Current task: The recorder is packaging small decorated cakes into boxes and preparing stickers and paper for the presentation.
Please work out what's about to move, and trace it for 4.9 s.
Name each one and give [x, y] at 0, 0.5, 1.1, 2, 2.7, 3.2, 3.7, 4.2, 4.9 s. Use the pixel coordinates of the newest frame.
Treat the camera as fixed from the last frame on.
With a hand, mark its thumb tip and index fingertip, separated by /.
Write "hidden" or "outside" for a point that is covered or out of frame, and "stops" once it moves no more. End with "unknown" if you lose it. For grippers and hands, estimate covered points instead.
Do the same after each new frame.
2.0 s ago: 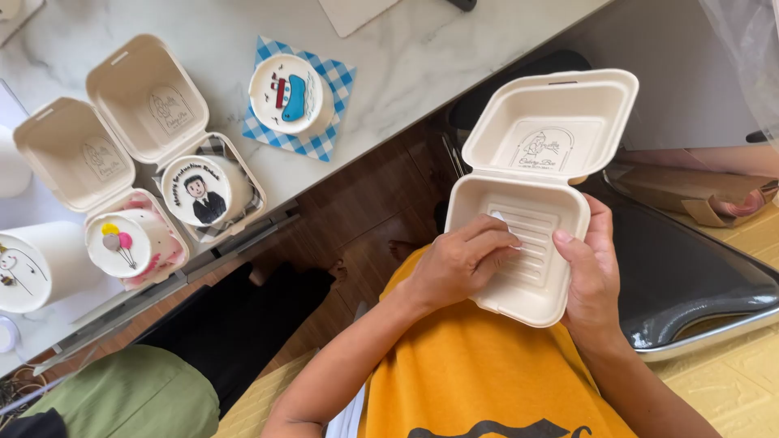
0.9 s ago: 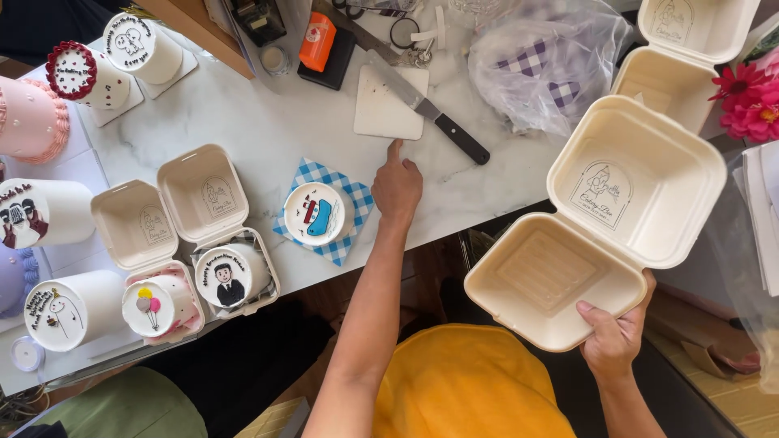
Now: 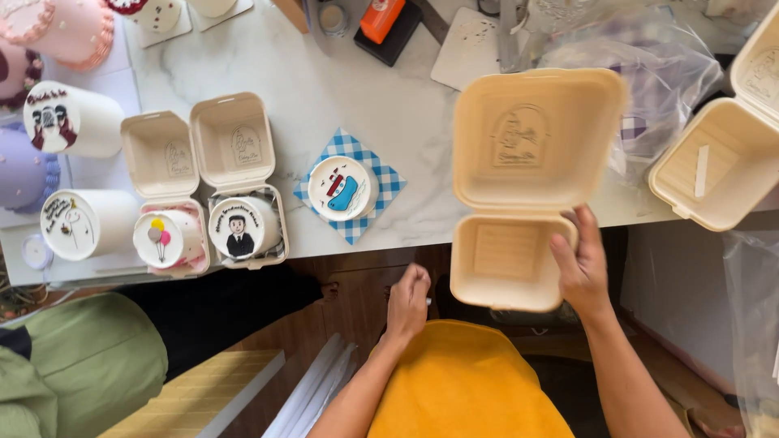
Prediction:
beige clamshell box: [526, 201] [461, 176] [453, 173] [440, 173] [397, 160] stops
boat cake on blue gingham paper: [344, 187] [344, 187] [344, 187] [344, 187] [344, 187] [339, 197] [337, 201] [330, 203] [331, 194]
left hand: [422, 277]/[423, 283] [456, 308]/[463, 312] [517, 261]/[528, 236] [519, 311]/[522, 298] [330, 254]/[343, 249] [328, 250]/[339, 250] [319, 243]/[326, 245] [316, 246]/[322, 243] [313, 239]/[320, 236]
right hand: [555, 239]/[573, 203] [499, 179]/[496, 152] [517, 290]/[522, 264] [485, 193]/[494, 174] [393, 128]/[394, 121] [329, 155]/[322, 145] [331, 160]/[328, 153] [321, 161]/[320, 155] [325, 151]/[326, 145]

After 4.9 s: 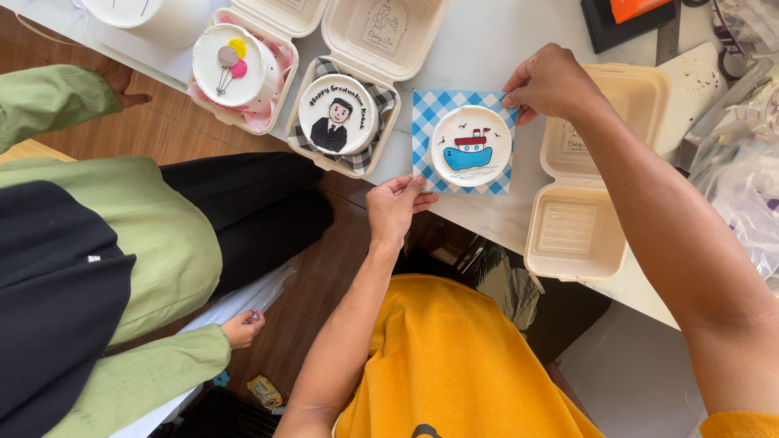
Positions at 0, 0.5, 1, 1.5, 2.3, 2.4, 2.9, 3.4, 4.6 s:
boat cake on blue gingham paper: [467, 145] [517, 163] [583, 215] [580, 221] [567, 217] stops
left hand: [421, 177]/[423, 176] [459, 194]/[460, 191] [523, 235]/[525, 237] [526, 245]/[526, 246] [518, 234]/[514, 236] stops
right hand: [507, 101]/[510, 95] [570, 118]/[569, 112] [638, 174]/[638, 169] [631, 181]/[630, 176] [622, 186]/[624, 181] [621, 185]/[623, 179] [615, 185]/[619, 179] [612, 188]/[618, 183] [611, 191]/[619, 185]

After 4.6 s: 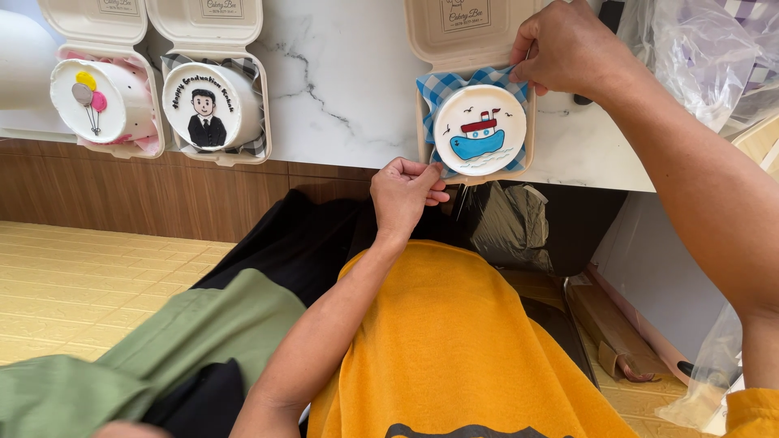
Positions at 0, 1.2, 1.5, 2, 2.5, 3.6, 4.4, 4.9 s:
beige clamshell box: [472, 67] [472, 67] [472, 67] [472, 67] [413, 69] [398, 44] [394, 88] [394, 83]
boat cake on blue gingham paper: [478, 128] [481, 129] [459, 138] [433, 142] [429, 145] [410, 96] hidden hidden
left hand: [438, 162]/[431, 172] [436, 169]/[428, 172] [413, 175]/[407, 177] [377, 170]/[375, 174] [373, 103]/[376, 101] [356, 54]/outside [376, 178]/[357, 154] [410, 155]/[420, 155]
right hand: [516, 75]/[522, 65] [532, 73]/[561, 12] [507, 90]/[533, 28] [485, 91]/[492, 52] [476, 91]/[474, 87] [510, 33]/[506, 5] [471, 152]/[473, 119] [442, 133]/[473, 105]

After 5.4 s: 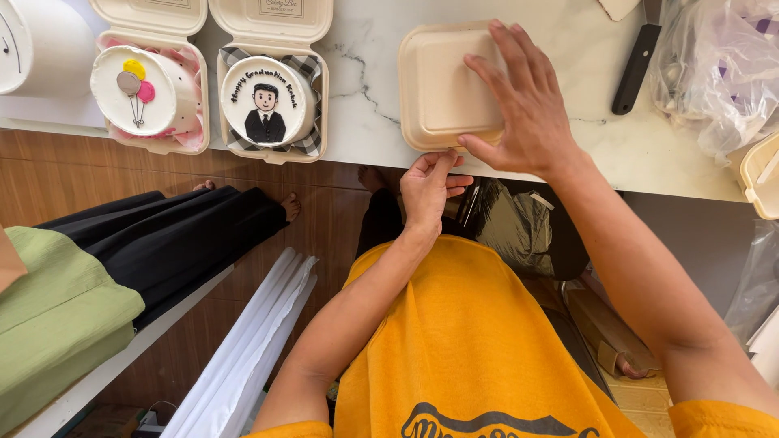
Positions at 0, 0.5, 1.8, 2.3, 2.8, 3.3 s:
right hand: [462, 136]/[470, 58] [463, 141]/[453, 41] [468, 151]/[450, 48] [475, 143]/[465, 45] [473, 141]/[461, 48] [462, 141]/[464, 51]

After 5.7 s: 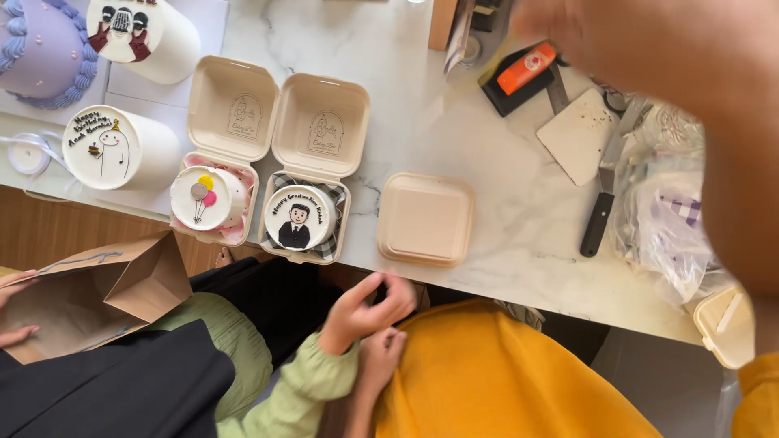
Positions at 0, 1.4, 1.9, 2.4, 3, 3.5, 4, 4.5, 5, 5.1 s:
wavy gold candle: hidden [463, 194] [497, 200] stops
plastic water bottle with blue label: hidden [750, 115] [750, 115] outside outside outside stops
small clear plastic bag: hidden hidden hidden [738, 54] [738, 54] [738, 54] [719, 78] outside [777, 73] [760, 67]
left hand: [347, 332]/[341, 323] [433, 206]/[420, 184] [498, 236]/[503, 217] [532, 263]/[542, 252] [627, 224]/[635, 202] [613, 53]/[641, 21] [612, 55]/[616, 46] [602, 50]/[623, 30] [601, 47]/[614, 21] [597, 52]/[611, 20]

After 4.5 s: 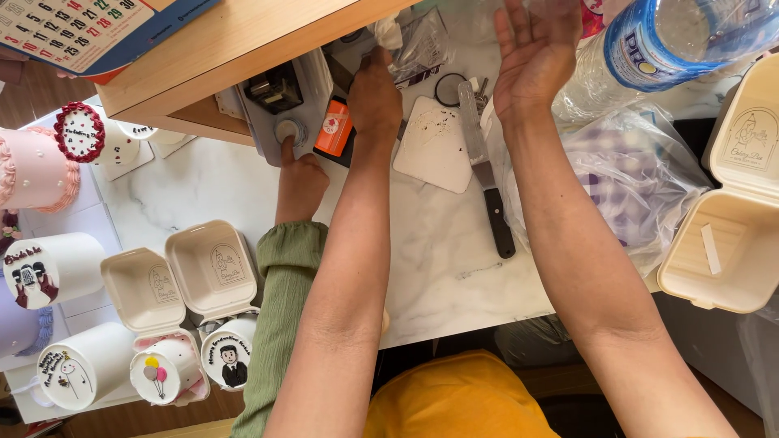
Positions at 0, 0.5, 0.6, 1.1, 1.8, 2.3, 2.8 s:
wavy gold candle: [302, 336] [302, 336] [302, 336] [302, 336] [302, 336] [313, 335] [320, 331]
small clear plastic bag: [536, 18] [509, 20] [495, 22] [474, 42] hidden hidden hidden
left hand: [383, 83]/[383, 59] [382, 78]/[372, 56] [383, 84]/[370, 56] [382, 88]/[365, 60] [403, 267]/[394, 255] [310, 345]/[304, 339] [317, 344]/[307, 336]
right hand: [557, 9]/outside [487, 28]/[481, 9] [477, 42]/[469, 22] [495, 27]/[488, 24] [428, 261]/[432, 261] [343, 323]/[334, 306] [348, 314]/[337, 293]

